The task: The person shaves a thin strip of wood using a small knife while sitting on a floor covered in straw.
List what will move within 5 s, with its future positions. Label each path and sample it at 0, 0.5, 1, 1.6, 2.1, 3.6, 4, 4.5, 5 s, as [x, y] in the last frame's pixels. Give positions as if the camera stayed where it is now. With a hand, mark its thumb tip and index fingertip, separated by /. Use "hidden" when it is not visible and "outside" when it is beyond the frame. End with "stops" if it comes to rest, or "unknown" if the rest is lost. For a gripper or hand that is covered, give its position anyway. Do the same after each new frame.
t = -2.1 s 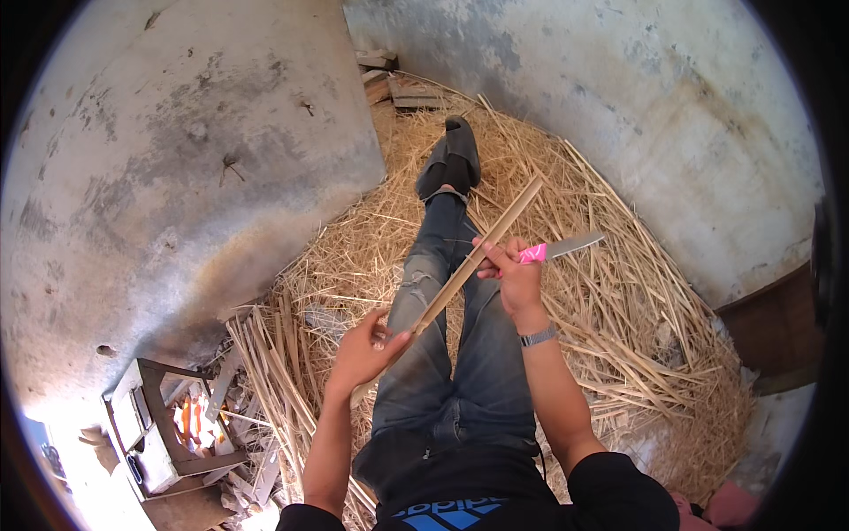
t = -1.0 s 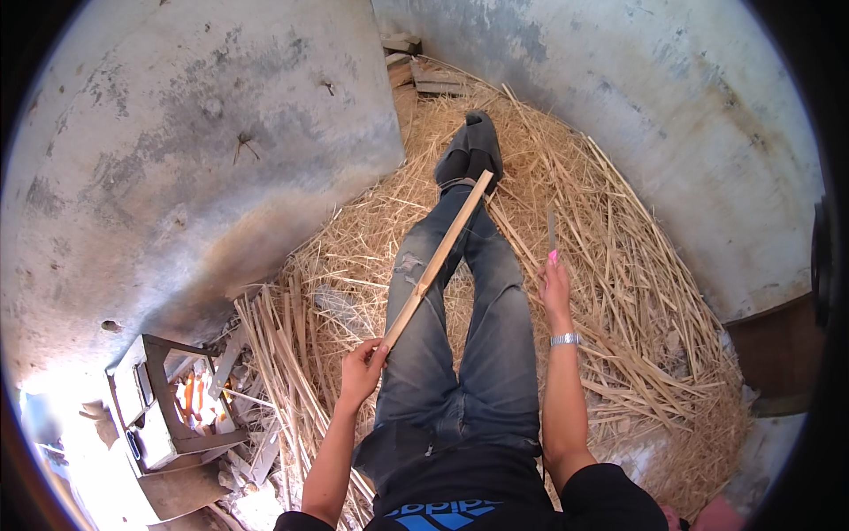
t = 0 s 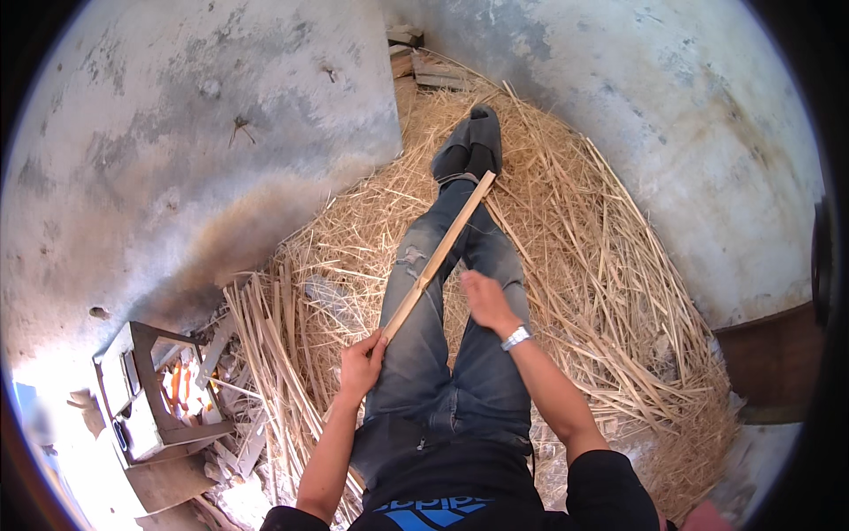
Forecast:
long thin wooden strip: [427, 275] [425, 277] [416, 292] [421, 278] [415, 282] [414, 283] [403, 288] stops
small knife with pink handle: [467, 275] [430, 285] [475, 234] [447, 279] [470, 239] [431, 293] [415, 293] [451, 254] [473, 224]
left hand: [385, 340]/[379, 331] [383, 341]/[379, 334] [365, 368]/[364, 362] [376, 347]/[373, 333] [376, 348]/[375, 334] [371, 356]/[378, 353] [365, 354]/[377, 356] stops
right hand: [461, 277]/[464, 286] [427, 291]/[449, 303] [470, 239]/[483, 251] [449, 281]/[467, 299] [459, 251]/[480, 267] [421, 295]/[451, 313] [412, 292]/[444, 300] [442, 255]/[467, 271] [464, 219]/[480, 244]

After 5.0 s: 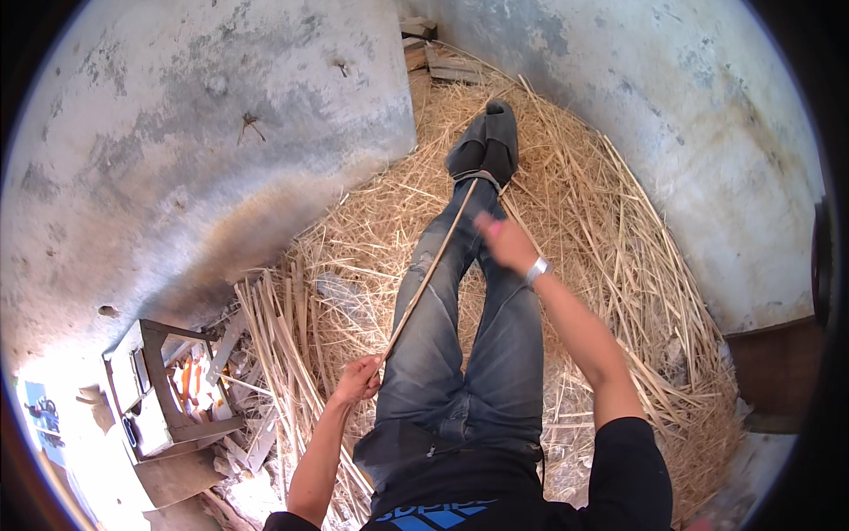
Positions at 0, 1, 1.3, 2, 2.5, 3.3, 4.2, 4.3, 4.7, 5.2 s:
long thin wooden strip: [421, 289] [425, 287] [425, 286] [420, 294] [423, 295] [428, 286] [409, 309] [407, 310] [411, 309] [417, 300]
small knife with pink handle: [488, 224] [477, 210] [475, 206] [416, 286] [420, 300] [425, 294] [493, 211] [489, 204] [490, 206] [454, 242]
left hand: [377, 357]/[386, 362] [381, 355]/[388, 357] [381, 357]/[389, 359] [384, 358]/[394, 360] [386, 358]/[396, 361] [391, 356]/[395, 355] [361, 368]/[360, 362] [358, 370]/[358, 363] [363, 367]/[362, 360] [372, 362]/[371, 354]
right hand: [479, 219]/[495, 244] [482, 212]/[484, 227] [478, 204]/[484, 221] [426, 283]/[442, 291] [426, 300]/[440, 310] [416, 308]/[436, 309] [498, 213]/[506, 231] [494, 207]/[501, 224] [494, 207]/[499, 223] [462, 244]/[471, 261]

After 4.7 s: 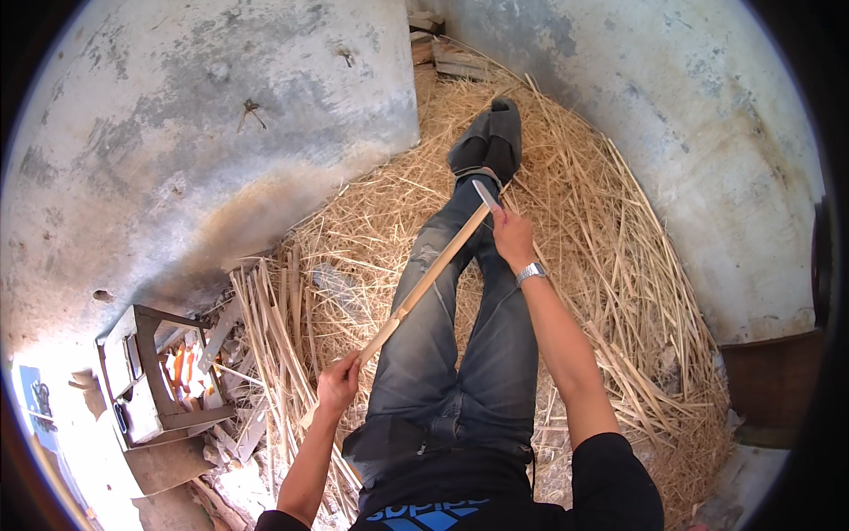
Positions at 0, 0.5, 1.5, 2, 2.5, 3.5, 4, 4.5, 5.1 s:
long thin wooden strip: [407, 304] [414, 295] [432, 266] [428, 267] [433, 267] [438, 276] [440, 265] [418, 289] [417, 287]
small knife with pink handle: [492, 203] [455, 238] [510, 279] hidden hidden [460, 265] [605, 258] [498, 217] [453, 239]
left hand: [356, 360]/[355, 353] [366, 356]/[365, 347] [389, 326]/[388, 323] [388, 327]/[387, 325] [390, 327]/[389, 325] [394, 331]/[392, 328] [395, 324]/[393, 320] [369, 346]/[367, 339] [373, 345]/[374, 335]
right hand: [496, 205]/[501, 222] [463, 241]/[470, 258] [535, 252]/[522, 280] unknown

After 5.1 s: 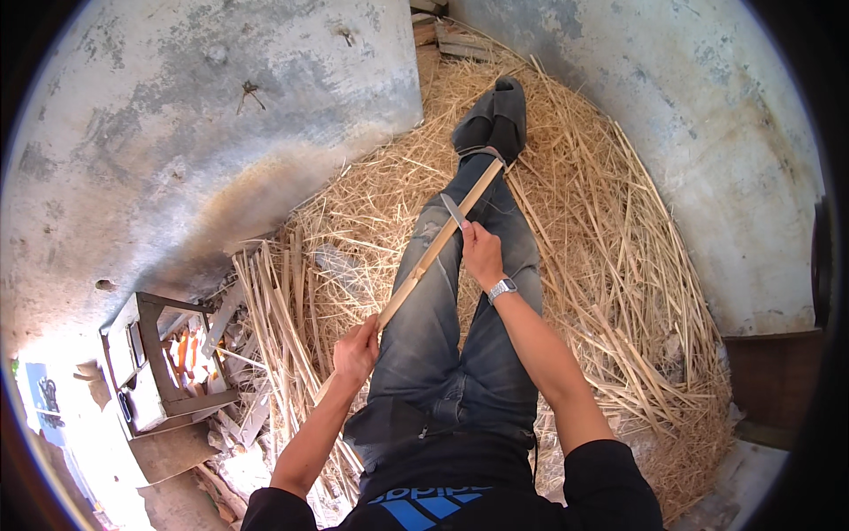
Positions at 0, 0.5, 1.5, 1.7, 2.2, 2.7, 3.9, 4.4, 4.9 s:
long thin wooden strip: [422, 267] [438, 246] [418, 276] [413, 279] [409, 282] [410, 279] [441, 244] stops
small knife with pink handle: [459, 218] [446, 238] [504, 206] [527, 210] [520, 200] [513, 204] [450, 247] [460, 238] [460, 236]
left hand: [376, 326]/[378, 315] [397, 303]/[396, 296] [367, 331]/[367, 320] [361, 333]/[361, 322] [352, 331]/[350, 320] [355, 328]/[354, 316] [391, 300]/[391, 292] [391, 302]/[392, 294] [394, 295]/[393, 290]
right hand: [465, 222]/[470, 239] [454, 245]/[461, 265] [504, 214]/[502, 222] [524, 212]/[520, 213] [521, 202]/[524, 217] [511, 207]/[516, 222] [448, 251]/[459, 268] [443, 246]/[460, 255] [504, 244]/[514, 248]

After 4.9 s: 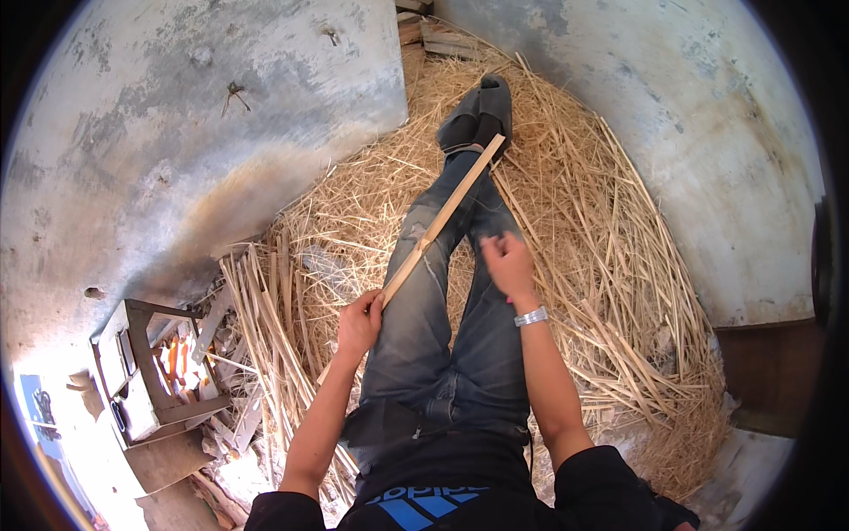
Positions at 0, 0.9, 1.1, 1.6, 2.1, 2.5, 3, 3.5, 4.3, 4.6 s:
long thin wooden strip: [423, 243] [423, 263] [422, 262] [423, 262] [422, 261] [424, 258] [427, 258] [424, 260] [428, 252] [427, 251]
small knife with pink handle: [445, 234] [446, 231] [420, 261] [458, 211] [434, 280] [420, 460] [426, 321] [428, 260] [446, 252] [449, 252]
left hand: [381, 296]/[379, 291] [373, 317]/[378, 324] [372, 319]/[378, 326] [376, 316]/[383, 324] [374, 317]/[381, 324] [373, 315]/[380, 323] [376, 317]/[380, 322] [379, 319]/[378, 317] [381, 313]/[380, 310] [381, 312]/[380, 309]
right hand: [489, 241]/[499, 244] [448, 232]/[453, 246] [426, 265]/[433, 279] [466, 213]/[470, 228] [415, 289]/[424, 306] outside/[320, 530] [423, 280]/[427, 286] [433, 265]/[438, 280] [426, 263]/[437, 265] [427, 263]/[429, 268]

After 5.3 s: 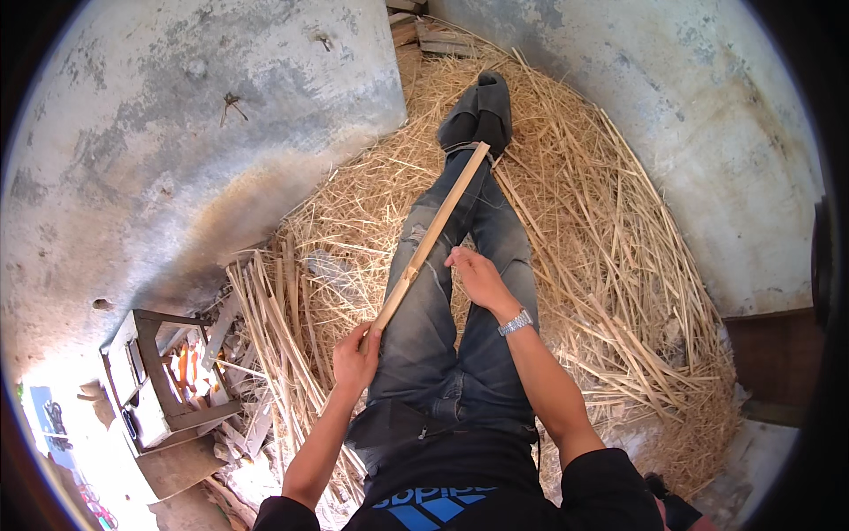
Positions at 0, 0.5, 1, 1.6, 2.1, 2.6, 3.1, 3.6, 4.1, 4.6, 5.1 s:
long thin wooden strip: [417, 262] [415, 280] [397, 312] [410, 294] [404, 301] [424, 279] [434, 260] [421, 264] [395, 308] [401, 298] [416, 284]
small knife with pink handle: [445, 245] [440, 241] [503, 206] [499, 208] [463, 216] [429, 274] [449, 268] [459, 260] [493, 199] [480, 215] [475, 218]
left hand: [379, 330]/[372, 324] [378, 344]/[368, 336] [359, 373]/[354, 366] [365, 350]/[367, 352] [361, 356]/[363, 372] [384, 332]/[386, 350] [394, 327]/[383, 322] [387, 322]/[376, 320] [352, 360]/[341, 353] [355, 346]/[346, 340] [374, 334]/[365, 329]
right hand: [452, 251]/[449, 265] [443, 246]/[459, 255] [506, 188]/[508, 208] [493, 209]/[486, 214] [469, 229]/[462, 207] [432, 285]/[422, 266] [431, 276]/[437, 278] [449, 276]/[455, 258] [499, 209]/[498, 189] [485, 223]/[481, 205] [480, 227]/[474, 208]

